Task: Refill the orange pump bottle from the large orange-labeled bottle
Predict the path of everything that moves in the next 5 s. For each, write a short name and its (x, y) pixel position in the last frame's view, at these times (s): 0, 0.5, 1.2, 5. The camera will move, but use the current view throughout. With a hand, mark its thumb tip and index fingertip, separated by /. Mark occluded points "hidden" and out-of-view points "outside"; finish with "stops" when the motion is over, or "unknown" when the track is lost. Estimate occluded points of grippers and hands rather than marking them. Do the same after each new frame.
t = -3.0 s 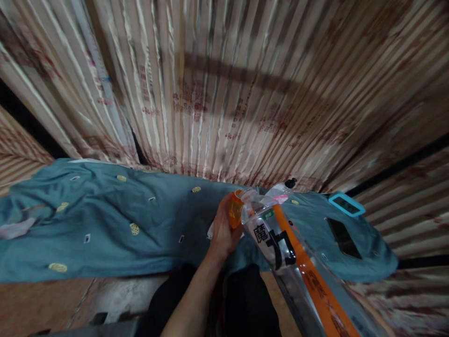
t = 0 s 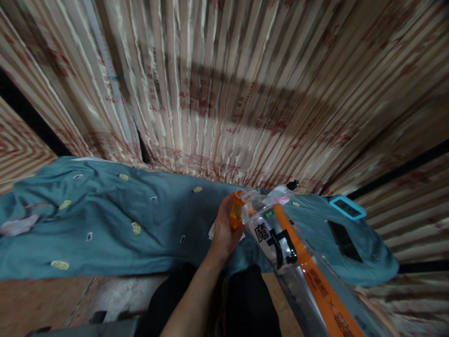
right hand: (353, 304)/(340, 272) (356, 298)/(340, 277) (356, 293)/(344, 273) unknown

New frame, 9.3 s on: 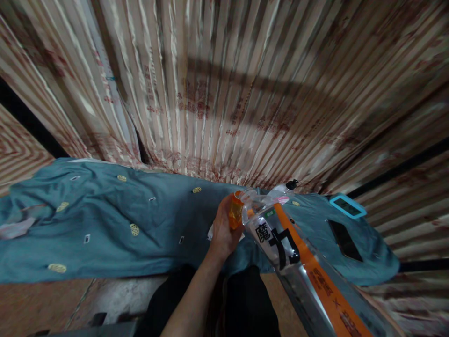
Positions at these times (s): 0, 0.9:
right hand: (351, 309)/(346, 283) (364, 299)/(339, 271)

